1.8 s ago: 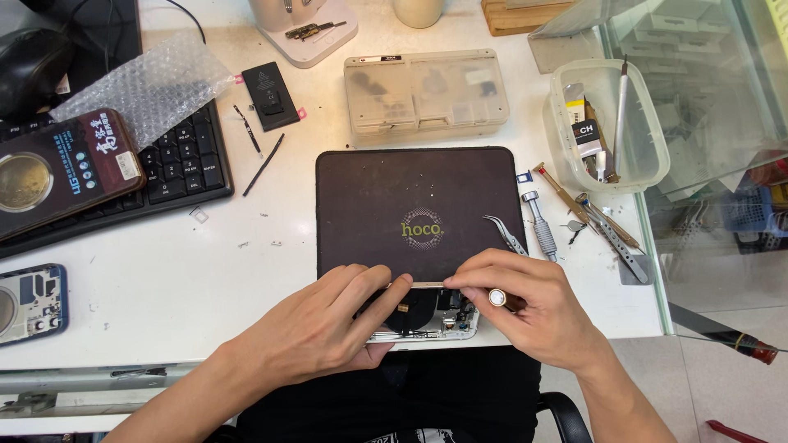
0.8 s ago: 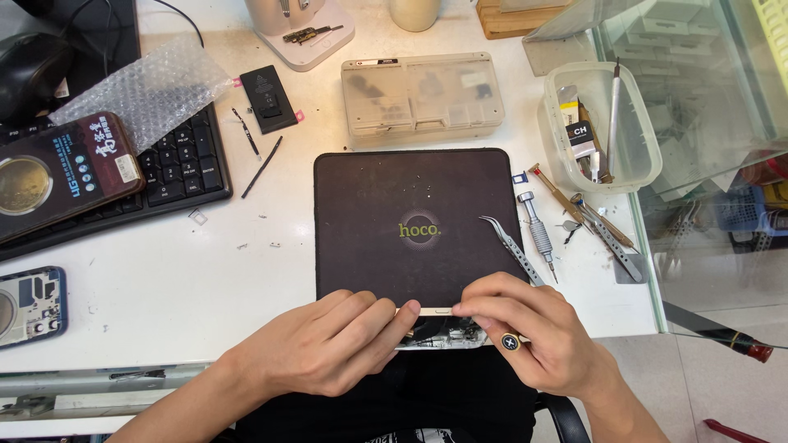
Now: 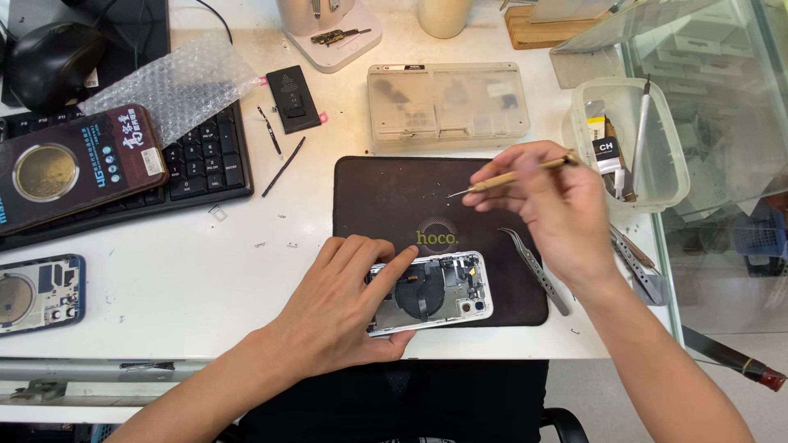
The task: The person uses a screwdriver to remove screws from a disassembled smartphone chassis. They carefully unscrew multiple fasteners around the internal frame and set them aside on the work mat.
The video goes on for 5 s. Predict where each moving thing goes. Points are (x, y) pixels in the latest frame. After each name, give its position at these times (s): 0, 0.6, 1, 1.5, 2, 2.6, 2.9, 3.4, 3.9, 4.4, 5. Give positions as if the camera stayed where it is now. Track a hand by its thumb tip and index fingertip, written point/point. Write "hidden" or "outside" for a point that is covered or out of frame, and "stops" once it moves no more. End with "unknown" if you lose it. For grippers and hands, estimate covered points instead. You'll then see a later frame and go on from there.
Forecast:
gold precision screwdriver: (512, 176) (489, 168) (490, 169) (455, 217) (454, 218) (456, 219) (454, 222) (517, 185) (510, 177) (504, 173) (501, 178)
left hand: (403, 337)/(407, 250) (417, 321)/(406, 244) (401, 286)/(397, 251) (407, 270)/(397, 253) (403, 264)/(396, 260) (402, 266)/(396, 256) (397, 262)/(391, 258) (392, 248)/(388, 241) (414, 207)/(432, 183) (431, 206)/(438, 190) (432, 205)/(437, 190)
right hand: (525, 162)/(503, 163) (468, 179)/(493, 134) (476, 175)/(500, 132) (454, 214)/(457, 177) (452, 217)/(456, 183) (451, 221)/(459, 184) (448, 226)/(459, 187) (501, 186)/(537, 155) (494, 181)/(520, 149) (493, 176)/(515, 148) (489, 183)/(511, 153)

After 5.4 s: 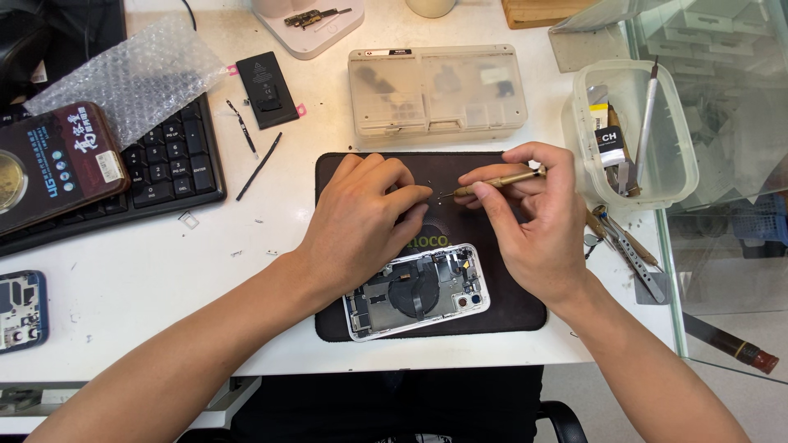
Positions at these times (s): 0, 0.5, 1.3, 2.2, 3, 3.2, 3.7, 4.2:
gold precision screwdriver: (495, 183) (492, 197) (495, 198) (494, 199) (540, 233) (497, 314) (437, 311) (430, 302)
left hand: (422, 214)/(425, 198) (429, 219)/(424, 209) (427, 217)/(423, 209) (430, 219)/(425, 209) (410, 290)/(407, 220) (402, 346)/(392, 246) (402, 342)/(381, 259) (402, 342)/(381, 259)
right hand: (484, 185)/(508, 156) (483, 202)/(513, 166) (485, 203)/(514, 168) (484, 202)/(511, 166) (525, 232)/(579, 210) (487, 322)/(513, 318) (438, 324)/(437, 326) (432, 322)/(428, 320)

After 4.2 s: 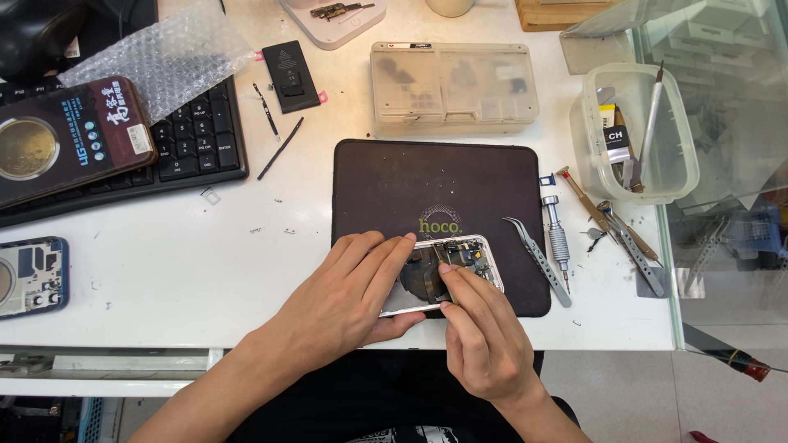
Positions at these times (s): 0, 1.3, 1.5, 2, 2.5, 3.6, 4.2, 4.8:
left hand: (421, 320)/(404, 239) (418, 320)/(408, 246) (418, 320)/(415, 270) (416, 323)/(411, 280) stops
right hand: (449, 303)/(448, 298) (443, 303)/(437, 282) (446, 306)/(438, 279) (442, 311)/(440, 283) (442, 310)/(438, 283) (435, 311)/(440, 276) (446, 311)/(444, 280) (447, 309)/(441, 282)

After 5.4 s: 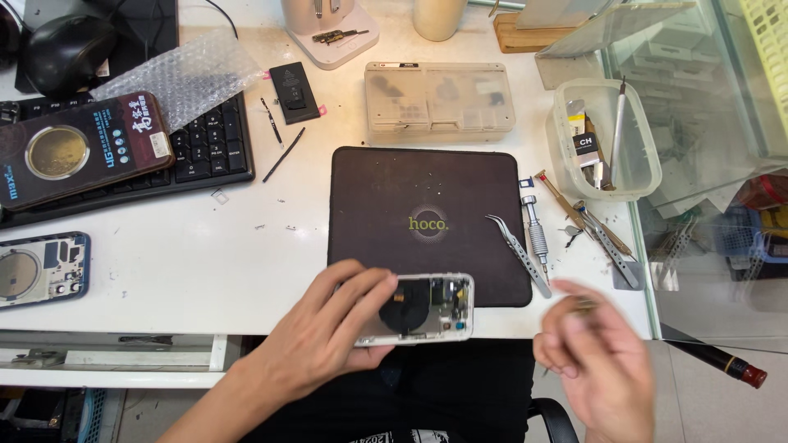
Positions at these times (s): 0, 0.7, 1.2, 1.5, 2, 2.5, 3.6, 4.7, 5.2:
white smartphone chassis: (403, 309) (405, 349) (408, 359) (406, 361) (405, 364) (403, 365) (403, 369) (403, 391) (396, 293)
gold precision screwdriver: (581, 313) (504, 352) (508, 364) (505, 365) (503, 366) (502, 370) (512, 357) (486, 359) (469, 337)
left hand: (378, 350)/(388, 277) (397, 382)/(407, 317) (394, 388)/(412, 333) (388, 392)/(410, 337) (388, 399)/(410, 341) (390, 392)/(419, 342) (391, 391)/(424, 350) (392, 434)/(421, 337) (412, 331)/(358, 261)
right hand: (570, 313)/(549, 276) (472, 344)/(459, 334) (473, 354)/(461, 343) (470, 356)/(457, 347) (465, 360)/(456, 355) (465, 363)/(454, 355) (470, 356)/(463, 335) (470, 355)/(451, 357) (439, 338)/(432, 301)

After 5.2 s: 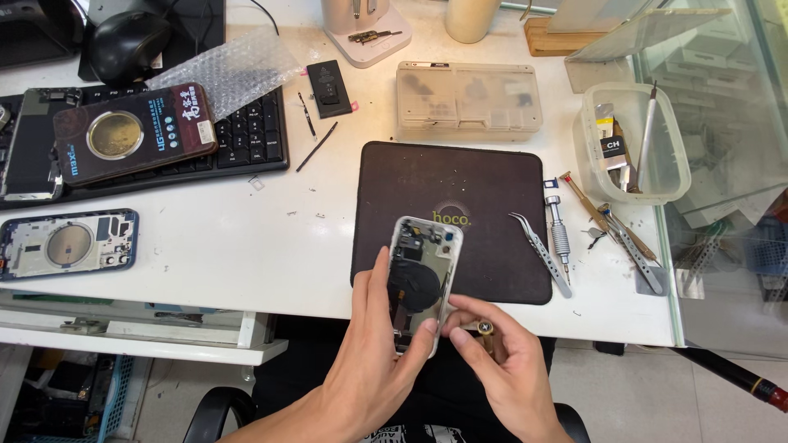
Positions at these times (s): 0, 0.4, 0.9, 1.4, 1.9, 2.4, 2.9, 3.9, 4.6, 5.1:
white smartphone chassis: (416, 285) (412, 276) (416, 269) (417, 247) (415, 252) (415, 255) (417, 258) (421, 257) stops
gold precision screwdriver: (485, 335) (494, 294) (481, 242) (462, 223) (434, 226) (431, 231) (431, 233) (435, 232) (433, 232) (435, 224)
left hand: (430, 324)/(381, 253) (424, 357)/(365, 262) (392, 302)/(391, 209) (395, 291)/(387, 225) (400, 293)/(390, 234) (401, 294)/(385, 234) (405, 296)/(389, 235) stops
right hand: (456, 333)/(450, 297) (458, 299)/(448, 265) (452, 252)/(440, 238) (438, 224)/(429, 210) (407, 233)/(407, 224) (407, 234)/(406, 226) (405, 238)/(407, 230) (413, 238)/(408, 228) (412, 237)/(410, 230) (414, 232)/(407, 223)

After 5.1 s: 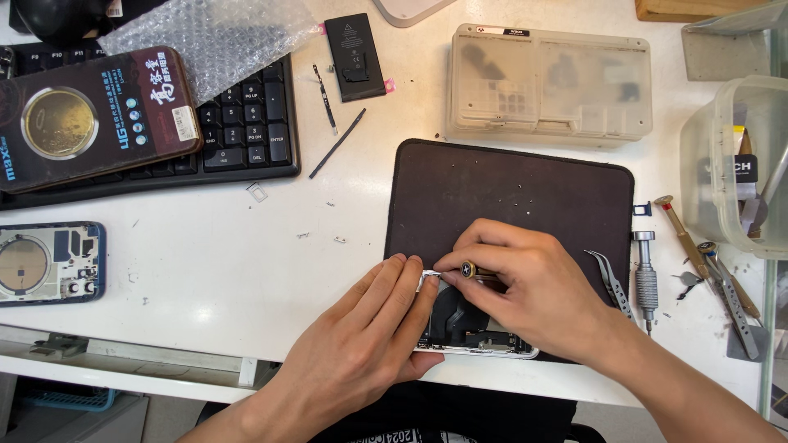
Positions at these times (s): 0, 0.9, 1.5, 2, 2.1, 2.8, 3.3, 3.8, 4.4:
gold precision screwdriver: (481, 274) (469, 264) (667, 237) (619, 187) (597, 184) (578, 179) (567, 206) (553, 247) (589, 265)
right hand: (453, 282)/(444, 266) (456, 275)/(437, 263) (635, 223)/(576, 225) (626, 177)/(610, 161) (570, 186)/(605, 139) (552, 186)/(627, 109) (539, 215)/(593, 172) (542, 261)/(514, 235) (570, 270)/(579, 242)

